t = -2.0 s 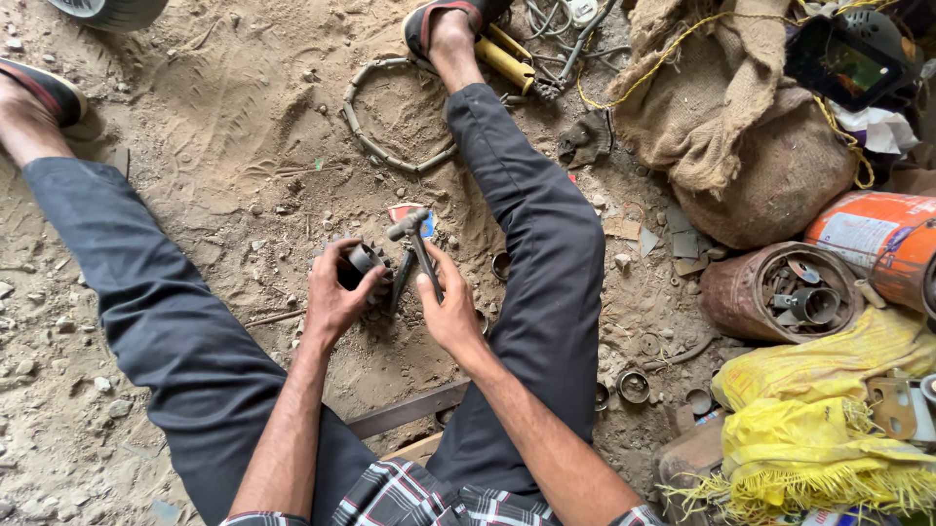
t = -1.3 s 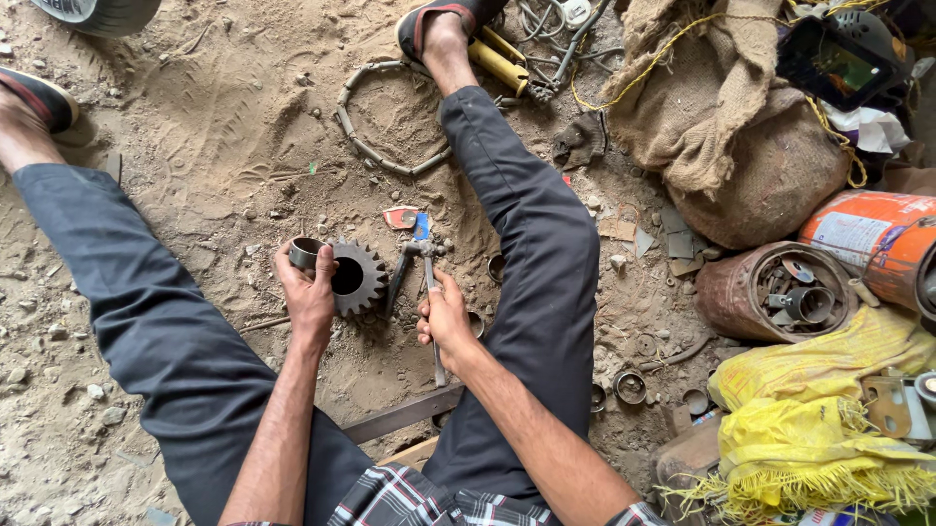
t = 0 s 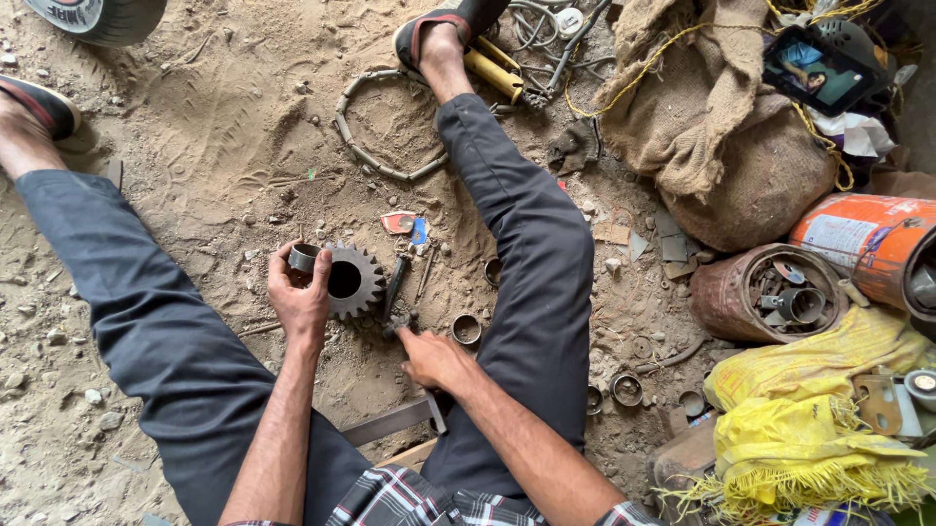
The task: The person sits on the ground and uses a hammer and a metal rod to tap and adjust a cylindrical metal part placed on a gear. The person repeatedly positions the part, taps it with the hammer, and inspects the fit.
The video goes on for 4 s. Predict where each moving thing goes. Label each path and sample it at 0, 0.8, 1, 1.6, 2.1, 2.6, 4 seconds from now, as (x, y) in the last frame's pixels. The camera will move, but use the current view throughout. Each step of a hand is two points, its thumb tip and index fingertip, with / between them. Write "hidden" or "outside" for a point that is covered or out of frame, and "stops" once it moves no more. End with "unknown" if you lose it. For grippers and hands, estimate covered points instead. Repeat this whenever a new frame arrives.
cylindrical metal sleeve: (304, 259) (348, 285) (352, 314) (369, 296) stops
left hand: (328, 255)/(303, 251) (367, 291)/(357, 276) (360, 314)/(359, 307) (360, 304)/(367, 283) (362, 297)/(373, 289) (358, 294)/(373, 298) (303, 290)/(301, 289)
right hand: (406, 367)/(406, 333) (378, 335)/(399, 255) (360, 350)/(355, 285) (366, 327)/(377, 275) (369, 327)/(371, 276) (370, 327)/(372, 280) (361, 325)/(373, 274)

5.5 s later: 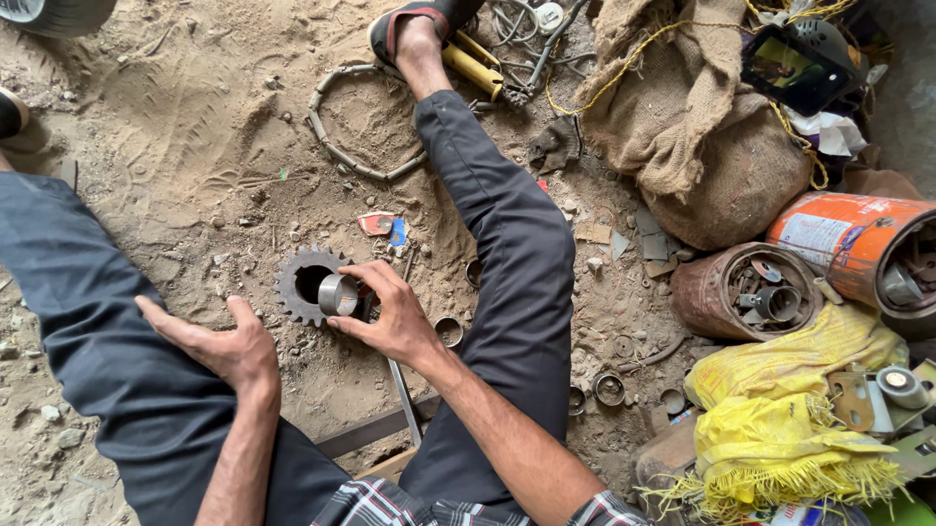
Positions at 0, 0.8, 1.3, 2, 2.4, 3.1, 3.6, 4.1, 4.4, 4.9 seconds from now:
left hand: (229, 302)/(141, 302) (205, 303)/(145, 289) (242, 293)/(216, 279) (316, 295)/(336, 283) (327, 301)/(340, 288) (330, 298)/(343, 291) (327, 299)/(343, 297) (327, 300)/(338, 281) (332, 300)/(338, 278) (308, 292)/(332, 275)
right hand: (329, 326)/(341, 271) (332, 317)/(347, 265) (335, 311)/(352, 254) (331, 321)/(349, 273) (332, 327)/(340, 267) (325, 330)/(339, 273) (324, 335)/(334, 268) (324, 332)/(338, 277) (328, 327)/(337, 270) (337, 324)/(343, 270)

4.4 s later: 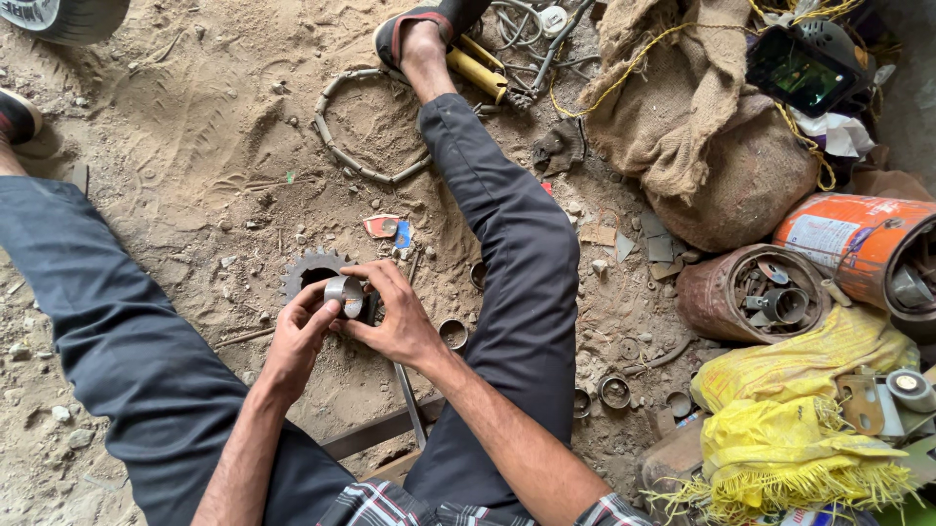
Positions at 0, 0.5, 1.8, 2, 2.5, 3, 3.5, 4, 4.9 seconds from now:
cylindrical metal sleeve: (344, 295) (341, 293) (346, 283) (352, 283) (358, 284) (344, 264) (333, 263) (338, 265) (339, 298)
left hand: (338, 301)/(345, 280) (315, 293)/(339, 276) (316, 306)/(317, 282) (325, 314)/(325, 283) (213, 357)/(202, 333) outside outside outside outside
right hand: (334, 327)/(344, 271) (344, 324)/(350, 272) (354, 311)/(348, 263) (360, 310)/(353, 264) (357, 303)/(360, 256) (339, 284)/(338, 254) (339, 288)/(340, 261) (338, 293)/(338, 265) (355, 297)/(350, 280)

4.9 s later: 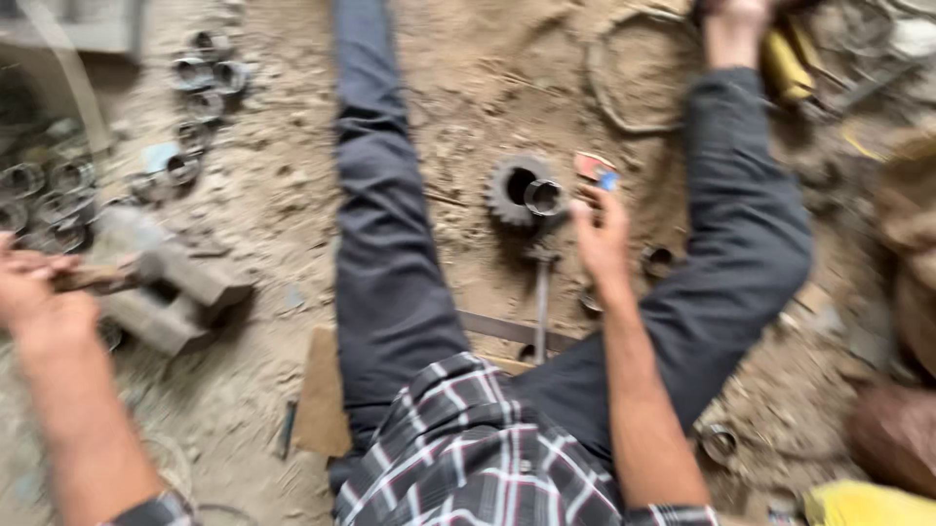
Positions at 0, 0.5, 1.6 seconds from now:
heavy hammer with wooden handle: (91, 278) (529, 143) (646, 238)
left hand: (44, 190)/(60, 207) (436, 83)/(439, 106) (599, 317)/(574, 303)
right hand: (588, 204)/(591, 187) (605, 205)/(553, 211) (637, 191)/(625, 197)

